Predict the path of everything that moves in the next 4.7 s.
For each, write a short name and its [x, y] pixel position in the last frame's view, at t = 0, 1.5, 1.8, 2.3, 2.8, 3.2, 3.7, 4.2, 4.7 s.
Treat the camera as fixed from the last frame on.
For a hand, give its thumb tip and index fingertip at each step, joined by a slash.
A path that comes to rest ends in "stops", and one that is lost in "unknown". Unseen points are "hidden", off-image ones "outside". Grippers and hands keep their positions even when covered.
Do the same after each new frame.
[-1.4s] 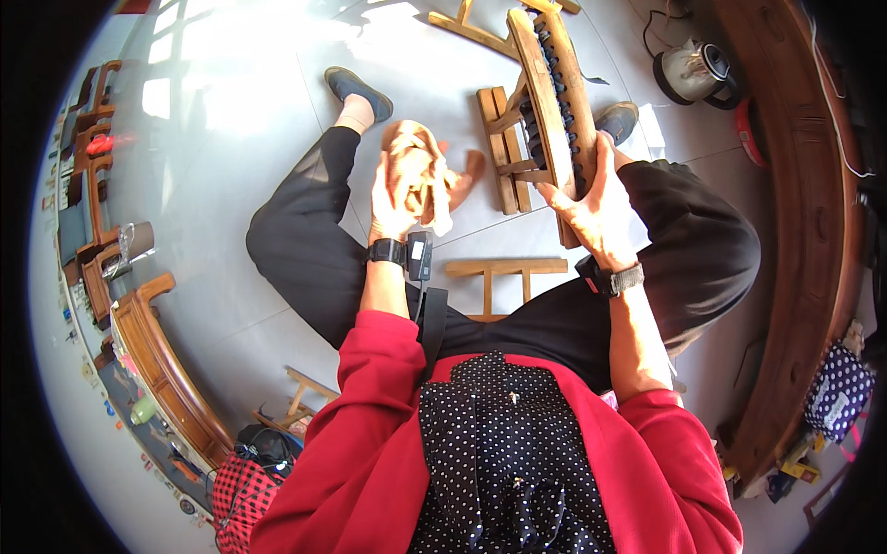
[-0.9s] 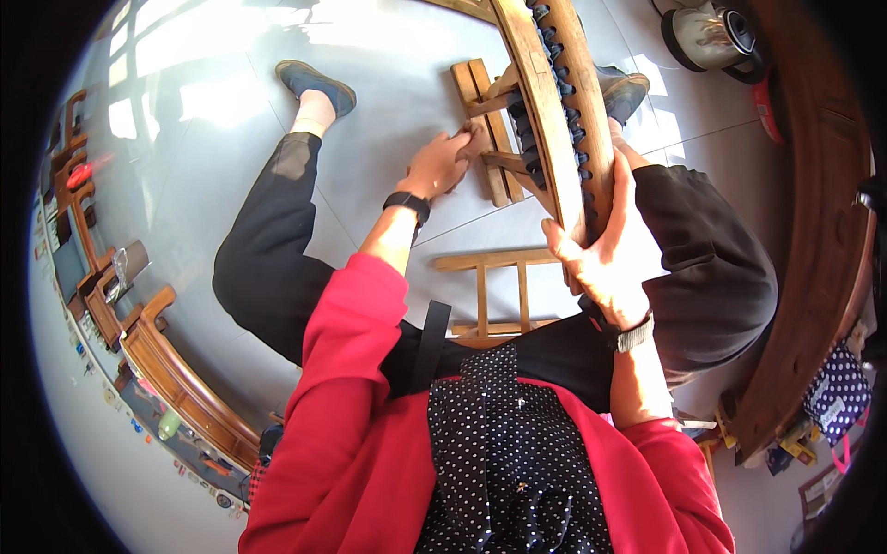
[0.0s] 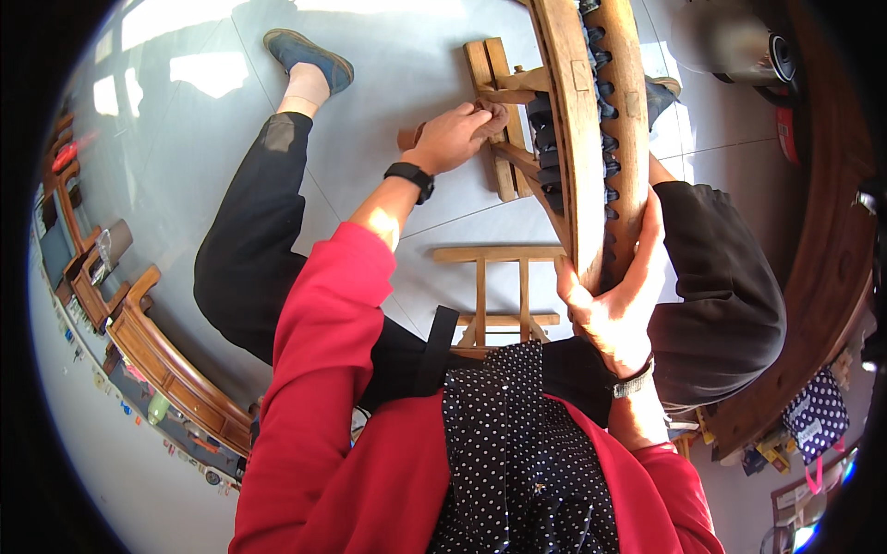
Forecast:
wooden folding stool with dark webbing: [571, 127] [576, 105] [575, 104] [573, 100] [571, 102] [571, 101] [572, 100] [578, 103] [570, 101]
brown cloth: [485, 116] [476, 127] [465, 107] [480, 103] [474, 132] [491, 116] [493, 117] [485, 96] [499, 123]
left hand: [473, 134]/[482, 120] [447, 132]/[460, 125] [448, 122]/[462, 112] [459, 114]/[475, 107] [456, 146]/[490, 145] [469, 131]/[486, 123] [474, 135]/[485, 129] [471, 109]/[477, 96] [479, 122]/[487, 128]
right hand: [558, 262]/[639, 185] [569, 231]/[653, 146] [571, 229]/[647, 150] [568, 228]/[645, 145] [568, 230]/[643, 150] [570, 226]/[647, 147] [567, 225]/[650, 146] [572, 227]/[653, 151] [569, 227]/[648, 144]

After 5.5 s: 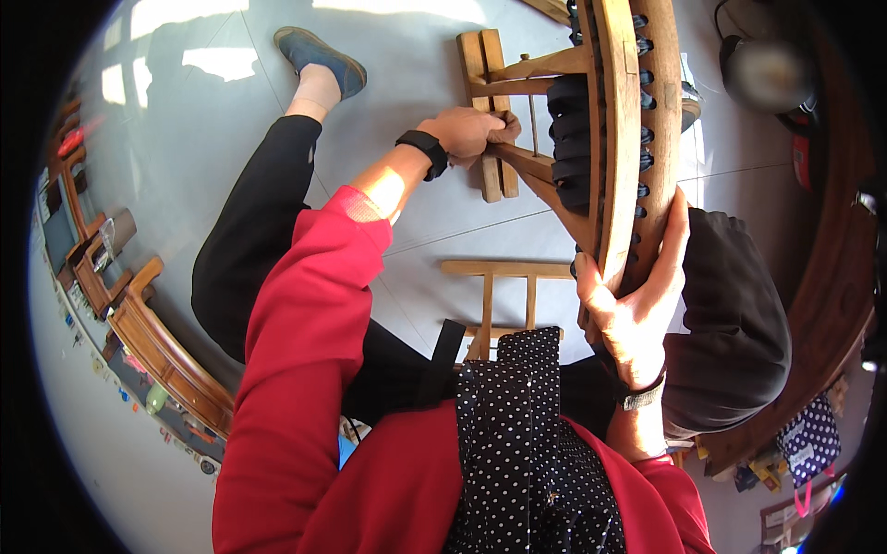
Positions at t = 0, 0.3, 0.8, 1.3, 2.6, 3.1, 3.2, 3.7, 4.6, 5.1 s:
wooden folding stool with dark webbing: [597, 130] [599, 129] [592, 128] [592, 128] [582, 122] stops
left hand: [477, 137]/[496, 140] [496, 124]/[510, 119] [473, 152]/[506, 148] [466, 154]/[503, 153] [478, 160]/[494, 154] [476, 140]/[495, 143] [479, 149]/[502, 153] [479, 143]/[494, 149] [475, 155]/[502, 155] [486, 150]/[492, 155]
right hand: [580, 261]/[676, 178] [583, 259]/[674, 176] [580, 258]/[676, 174] [581, 259]/[664, 183] [577, 261]/[657, 173] [580, 264]/[659, 179] [577, 263]/[659, 176] [577, 256]/[667, 177] [572, 267]/[659, 180] [573, 267]/[661, 185]

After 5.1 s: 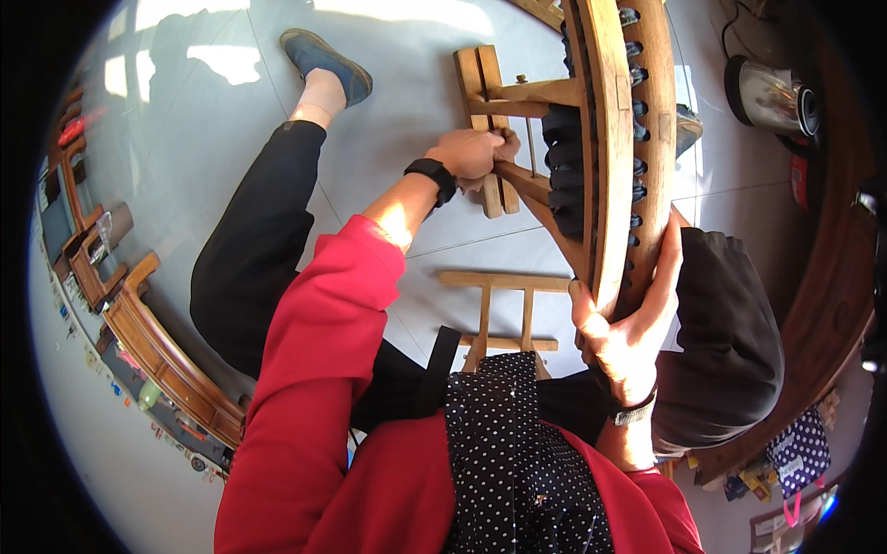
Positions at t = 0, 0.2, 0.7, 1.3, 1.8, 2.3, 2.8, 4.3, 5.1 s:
wooden folding stool with dark webbing: [592, 145] [589, 146] [593, 145] [595, 145] [590, 145] [589, 146] [588, 145] [580, 147] [527, 248]
brown cloth: [503, 145] [507, 153] [494, 136] [493, 134] [500, 141] [508, 152] [508, 149] [428, 158] [437, 194]
left hand: [488, 163]/[494, 167] [474, 171]/[498, 169] [487, 147]/[494, 142] [486, 129]/[491, 136] [487, 146]/[489, 158] [487, 157]/[498, 169] [491, 158]/[500, 165] [423, 164]/[430, 143] [443, 213]/[438, 188]
right hand: [572, 289]/[661, 209] [573, 289]/[662, 205] [575, 290]/[665, 209] [580, 288]/[674, 208] [578, 285]/[668, 202] [574, 287]/[657, 206] [570, 288]/[652, 209] [575, 255]/[640, 188] [650, 239]/[660, 194]

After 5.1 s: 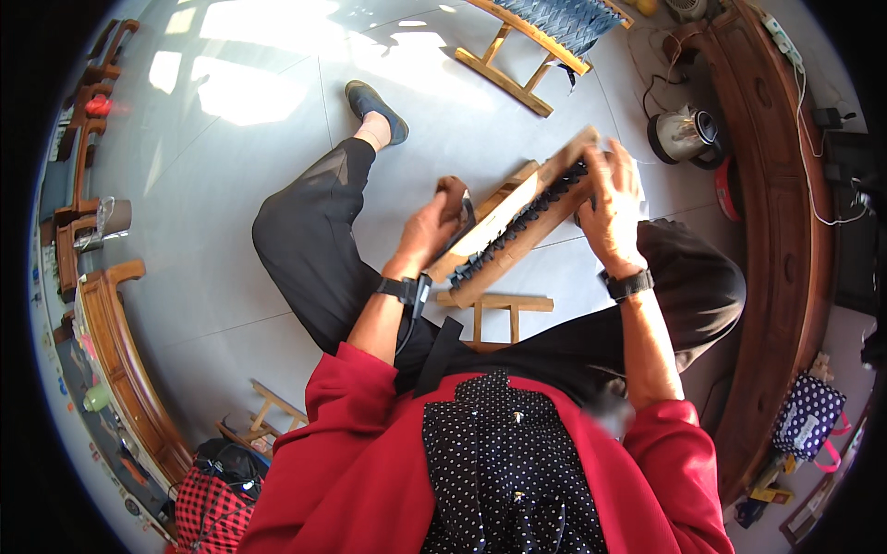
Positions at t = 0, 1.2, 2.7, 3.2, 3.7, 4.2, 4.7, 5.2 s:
wooden folding stool with dark webbing: [518, 222] [548, 178] [546, 180] [558, 180] [568, 173] stops
brown cloth: [452, 201] [449, 214] [505, 244] [505, 239] [501, 214] [492, 208] [483, 202] [484, 206]
left hand: [455, 213]/[452, 199] [477, 220]/[486, 213] [493, 257]/[505, 247] [490, 252]/[502, 244] [488, 227]/[496, 219] [483, 224]/[484, 213] [475, 218]/[477, 208] [475, 223]/[479, 214]
right hand: [596, 193]/[590, 148] [568, 252]/[600, 184] [574, 254]/[603, 187] [583, 249]/[614, 187] [585, 226]/[618, 172] stops

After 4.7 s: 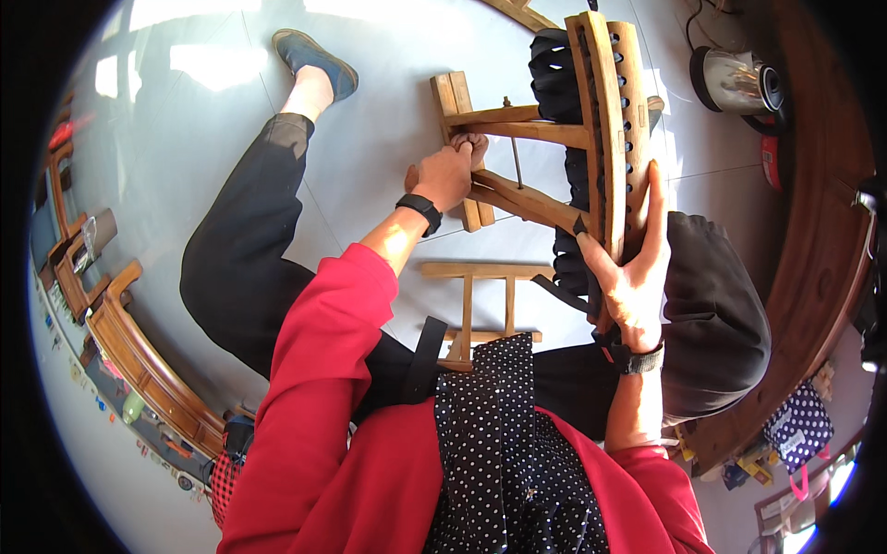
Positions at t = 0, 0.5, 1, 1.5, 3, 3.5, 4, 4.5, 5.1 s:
wooden folding stool with dark webbing: [579, 157] [576, 155] [578, 155] [576, 154] [565, 155] [550, 152] [522, 143] [557, 115] [573, 108]
brown cloth: [470, 150] [472, 155] [472, 153] [469, 149] [474, 171] [439, 182] [394, 164] [427, 152] [489, 89]
left hand: [461, 173]/[463, 158] [461, 179]/[466, 164] [464, 178]/[463, 159] [460, 176]/[462, 158] [467, 185]/[478, 179] [436, 186]/[436, 187] [406, 165]/[382, 125] [440, 141]/[418, 111] [470, 95]/[482, 87]
right hand: [596, 241]/[654, 166] [591, 240]/[649, 164] [592, 239]/[652, 162] [593, 240]/[651, 163] [583, 245]/[638, 166] [575, 241]/[632, 159] [575, 223]/[612, 133] [613, 203]/[649, 114] [634, 212]/[664, 118]

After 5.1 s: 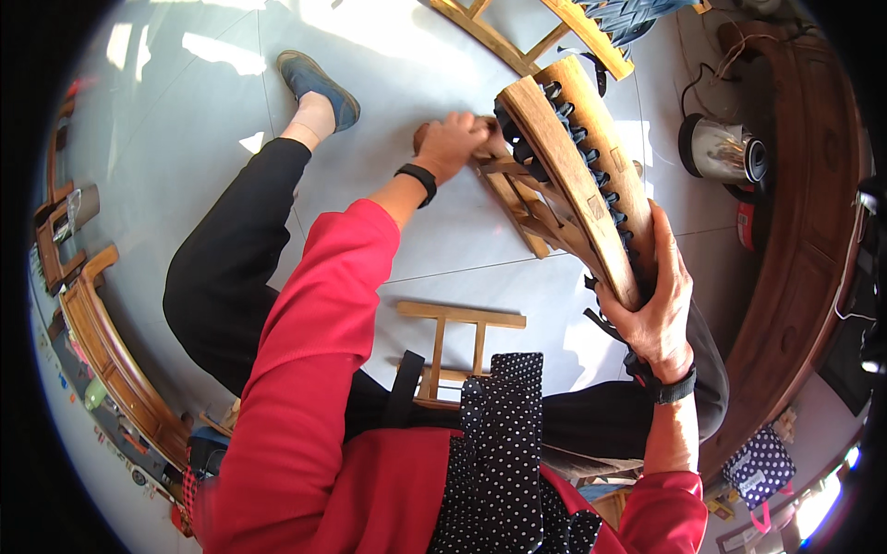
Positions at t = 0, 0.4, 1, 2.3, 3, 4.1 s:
wooden folding stool with dark webbing: [568, 183] [576, 176] [572, 167] [571, 162] [584, 157] [575, 138]
brown cloth: [485, 138] [494, 141] [484, 135] [486, 126] [491, 104] [461, 91]
left hand: [466, 142]/[479, 135] [479, 159]/[483, 151] [457, 148]/[470, 136] [469, 160]/[481, 143] [478, 114]/[482, 102] [460, 101]/[467, 86]
right hand: [610, 284]/[651, 202] [614, 277]/[658, 194] [611, 272]/[657, 186] [612, 268]/[654, 183] [617, 256]/[661, 169] [604, 244]/[656, 159]

